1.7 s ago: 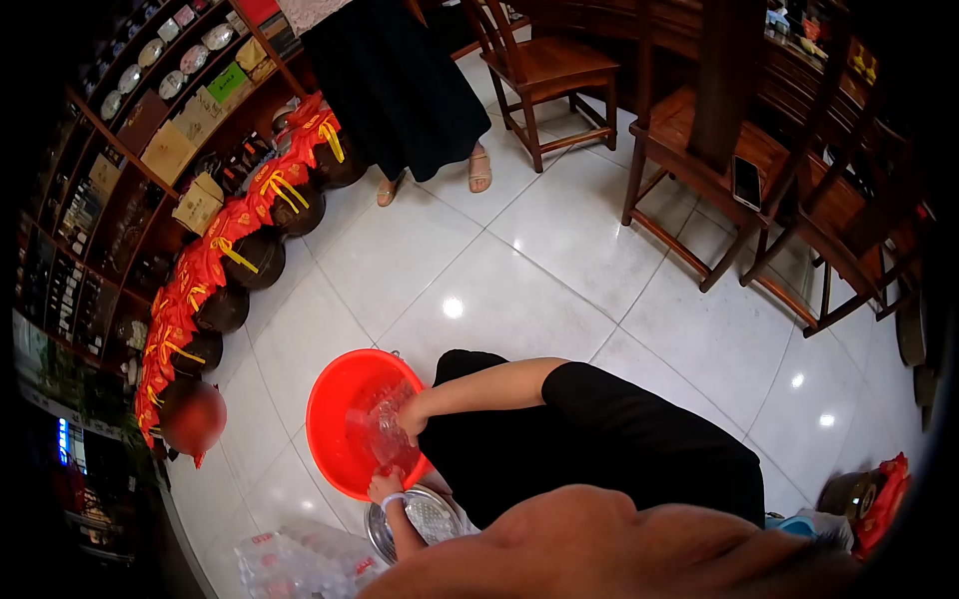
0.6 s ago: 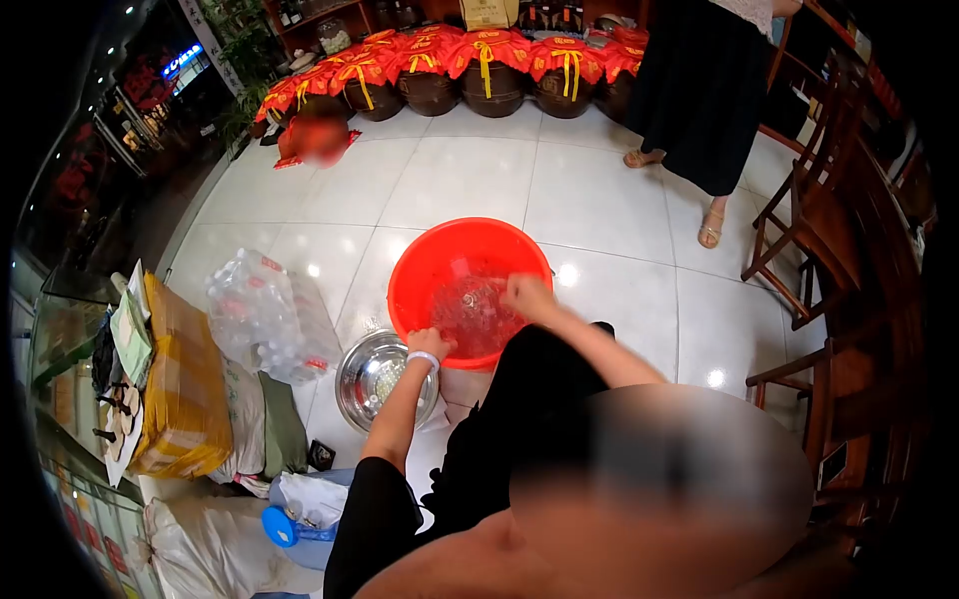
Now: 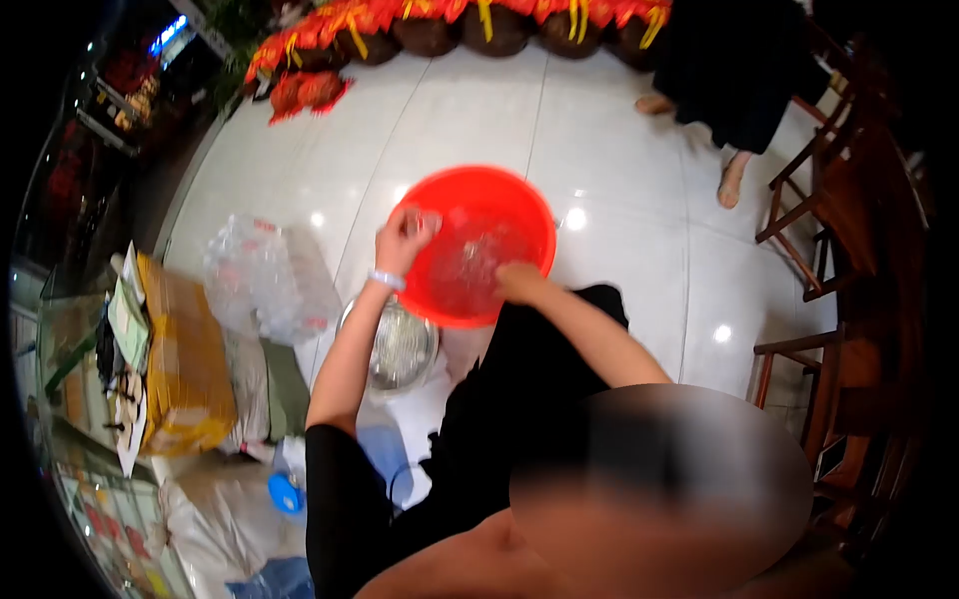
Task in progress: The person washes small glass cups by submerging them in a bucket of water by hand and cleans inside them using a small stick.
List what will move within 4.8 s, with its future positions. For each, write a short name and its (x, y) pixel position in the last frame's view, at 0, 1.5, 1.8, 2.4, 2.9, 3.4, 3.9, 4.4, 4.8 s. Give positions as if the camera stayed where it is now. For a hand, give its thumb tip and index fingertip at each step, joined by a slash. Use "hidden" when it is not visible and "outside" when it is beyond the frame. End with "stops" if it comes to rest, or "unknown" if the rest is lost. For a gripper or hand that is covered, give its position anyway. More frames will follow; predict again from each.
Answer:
small clear glass cup: (420, 225) (443, 228) (444, 228) (444, 269) (451, 291) (449, 293) (449, 292) (440, 270) (431, 250)
left hand: (433, 226)/(421, 219) (435, 215)/(458, 229) (438, 219)/(462, 236) (451, 272)/(444, 274) (461, 290)/(447, 290) (462, 294)/(445, 292) (463, 294)/(444, 288) (466, 304)/(446, 297) (451, 272)/(434, 262)
right hand: (496, 297)/(502, 285) (492, 295)/(503, 284) (493, 295)/(504, 285) (496, 298)/(505, 285) (519, 260)/(526, 253) (524, 281)/(530, 271) (488, 292)/(487, 279) (491, 311)/(489, 292) (497, 309)/(500, 295)

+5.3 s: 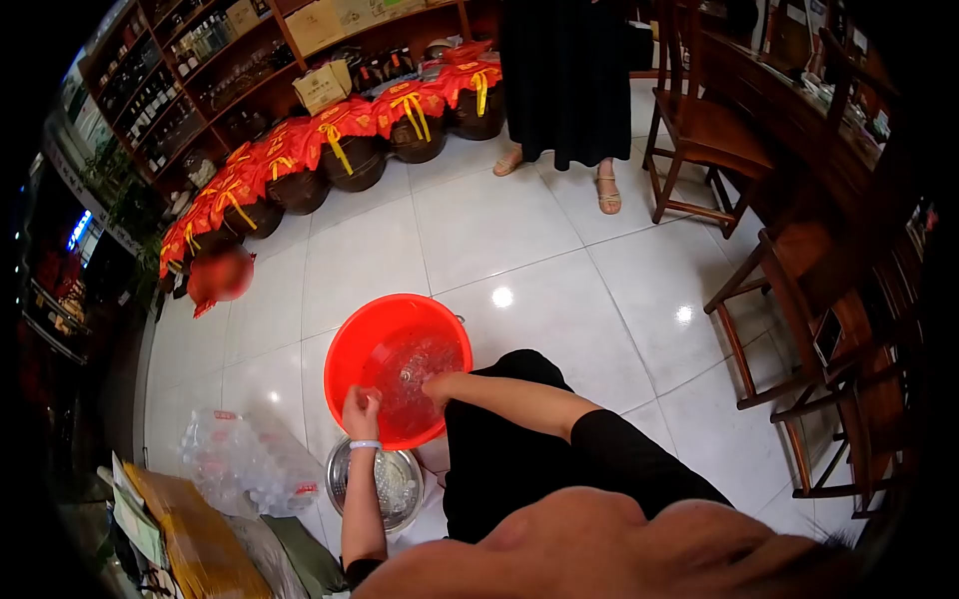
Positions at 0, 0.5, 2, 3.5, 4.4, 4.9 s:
small clear glass cup: (364, 398) hidden (360, 385) (352, 391) (383, 422) (381, 421)
left hand: (385, 400)/(373, 389) (392, 425)/(376, 411) (342, 372)/(366, 371) (340, 380)/(374, 382) (392, 426)/(380, 418) (378, 414)/(366, 411)

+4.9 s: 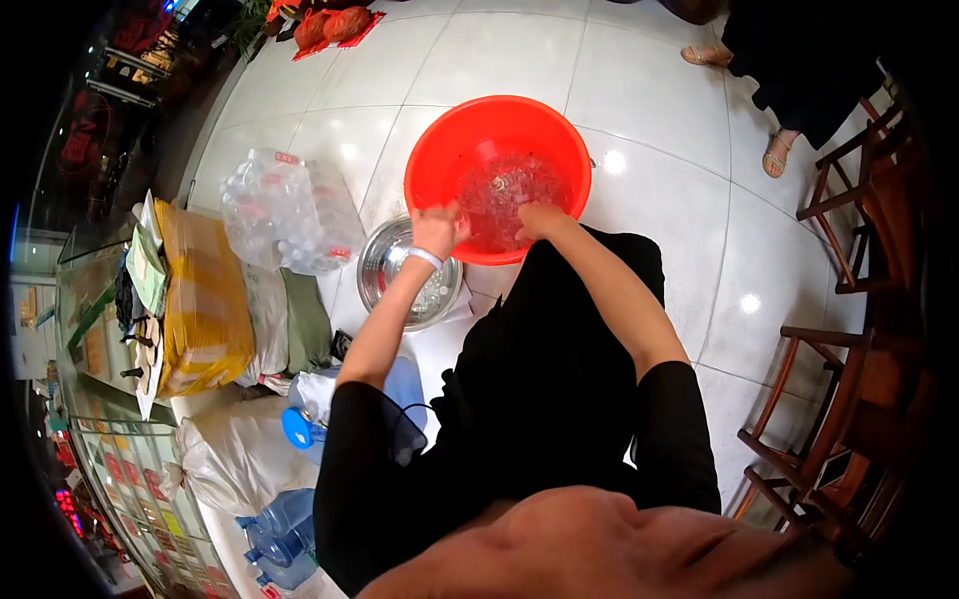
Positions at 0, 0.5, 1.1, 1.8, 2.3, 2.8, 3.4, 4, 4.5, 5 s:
small clear glass cup: (456, 223) (411, 184) (453, 187) (392, 287) (395, 296) hidden hidden hidden hidden hidden
left hand: (457, 214)/(445, 205) (400, 175)/(425, 173) (451, 180)/(455, 176) (402, 296)/(386, 291) (413, 302)/(400, 302) (400, 188)/(399, 182) (489, 138)/(491, 128) (532, 216)/(534, 214) (536, 215)/(543, 203) (508, 172)/(523, 173)
right hand: (519, 242)/(525, 226) (524, 239)/(525, 227) (518, 237)/(523, 224) (490, 257)/(490, 246) (494, 258)/(487, 242) (443, 256)/(442, 234) (438, 246)/(432, 244) (490, 313)/(488, 313) (501, 311)/(495, 309) (486, 316)/(489, 305)

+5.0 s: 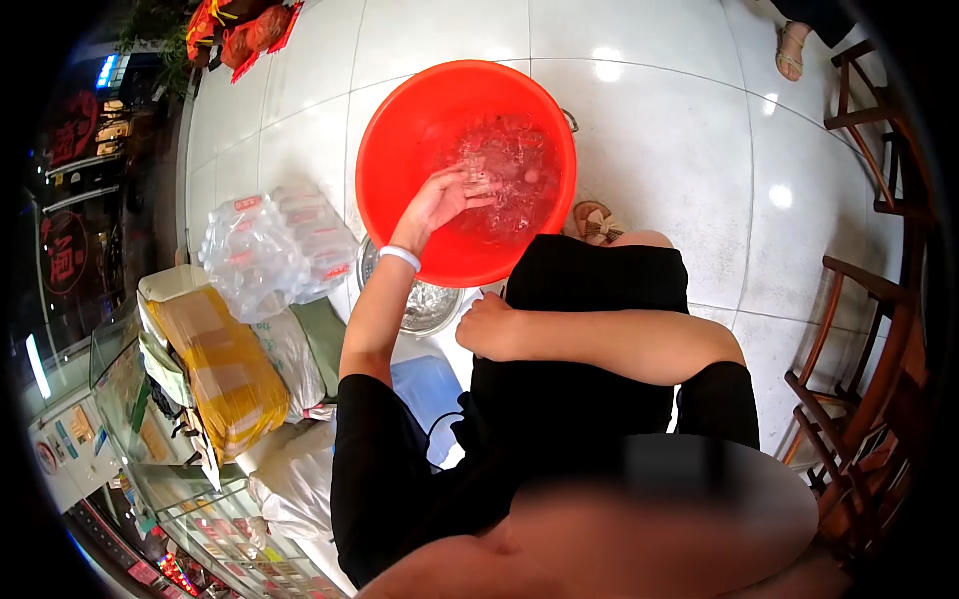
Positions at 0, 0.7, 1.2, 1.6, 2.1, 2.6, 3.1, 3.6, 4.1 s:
small clear glass cup: (472, 169) (455, 172) (450, 176) (455, 170) (443, 175) (430, 181) (436, 165) (437, 183) (432, 192)
left hand: (464, 172)/(485, 162) (466, 189)/(458, 165) (456, 188)/(460, 174) (467, 192)/(465, 172) (444, 218)/(442, 194) (417, 165)/(444, 173) (447, 183)/(441, 159) (439, 196)/(430, 178) (437, 215)/(433, 196)
right hand: (481, 356)/(483, 341) (483, 357)/(483, 353) (479, 356)/(482, 343) (477, 350)/(477, 337) (476, 353)/(476, 336) (470, 345)/(471, 322) stops

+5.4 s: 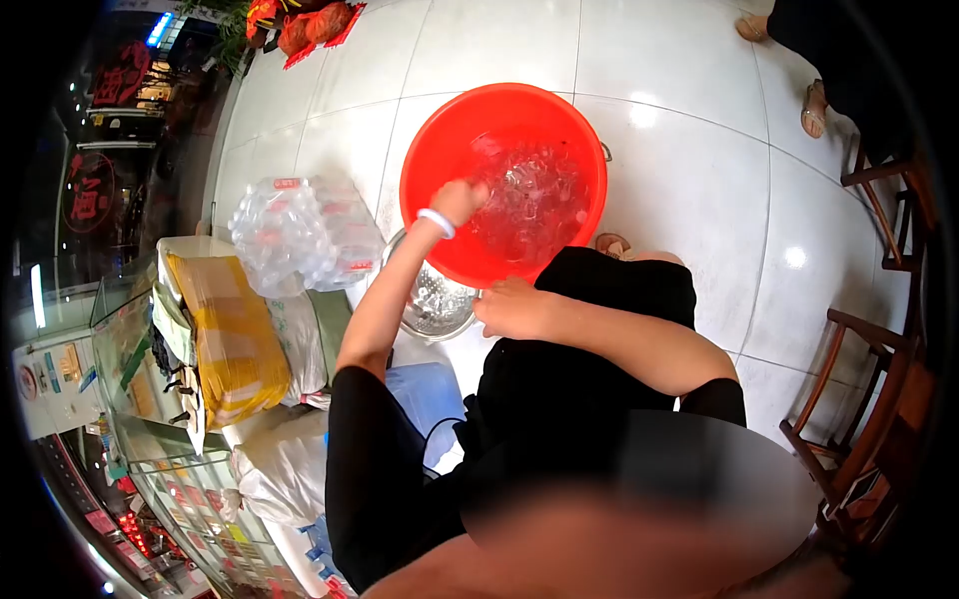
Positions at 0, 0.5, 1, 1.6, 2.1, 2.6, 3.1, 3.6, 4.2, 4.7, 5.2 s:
small clear glass cup: (479, 192) (475, 165) (467, 188) (466, 215) (461, 215) hidden hidden hidden (473, 212) (459, 188) (455, 198)
left hand: (447, 165)/(478, 188) (453, 152)/(496, 164) (451, 162)/(491, 177) (447, 229)/(453, 217) (453, 222)/(459, 207) (507, 216)/(505, 197) (515, 218)/(511, 197) (499, 205)/(498, 186) (473, 225)/(474, 204) (470, 214)/(476, 192) (470, 218)/(467, 194)

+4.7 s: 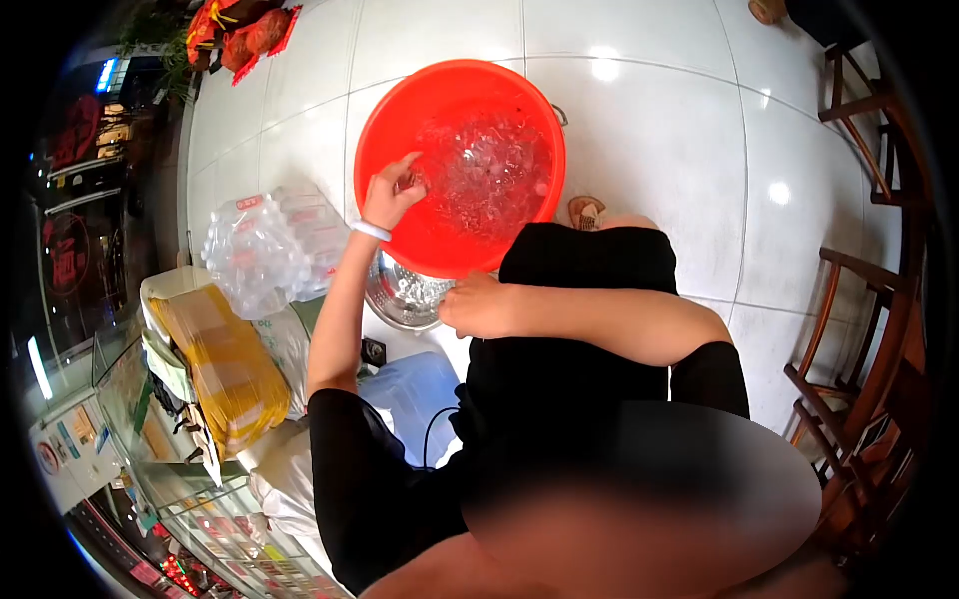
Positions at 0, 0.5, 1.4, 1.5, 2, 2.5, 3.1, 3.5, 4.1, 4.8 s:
small clear glass cup: (411, 180) (408, 190) (325, 246) (362, 273) hidden hidden hidden hidden hidden hidden
small white bottle cap: (539, 187) (539, 187) (539, 187) (539, 187) (539, 187) (539, 187) (510, 189) (449, 171) hidden hidden
left hand: (426, 204)/(429, 180) (427, 208)/(420, 183) (341, 250)/(331, 240) (371, 271)/(360, 267) (446, 264)/(435, 264) (357, 224)/(354, 212) (499, 198)/(504, 189) (437, 177)/(456, 166) (459, 208)/(461, 198) (453, 218)/(447, 221)
right hand: (466, 333)/(467, 317) (465, 332)/(468, 313) (455, 316)/(449, 295) (456, 314)/(448, 293) (456, 329)/(444, 303) (464, 339)/(458, 315) (472, 332)/(474, 315) (466, 325)/(468, 310) (469, 345)/(470, 330) (468, 326)/(468, 313)

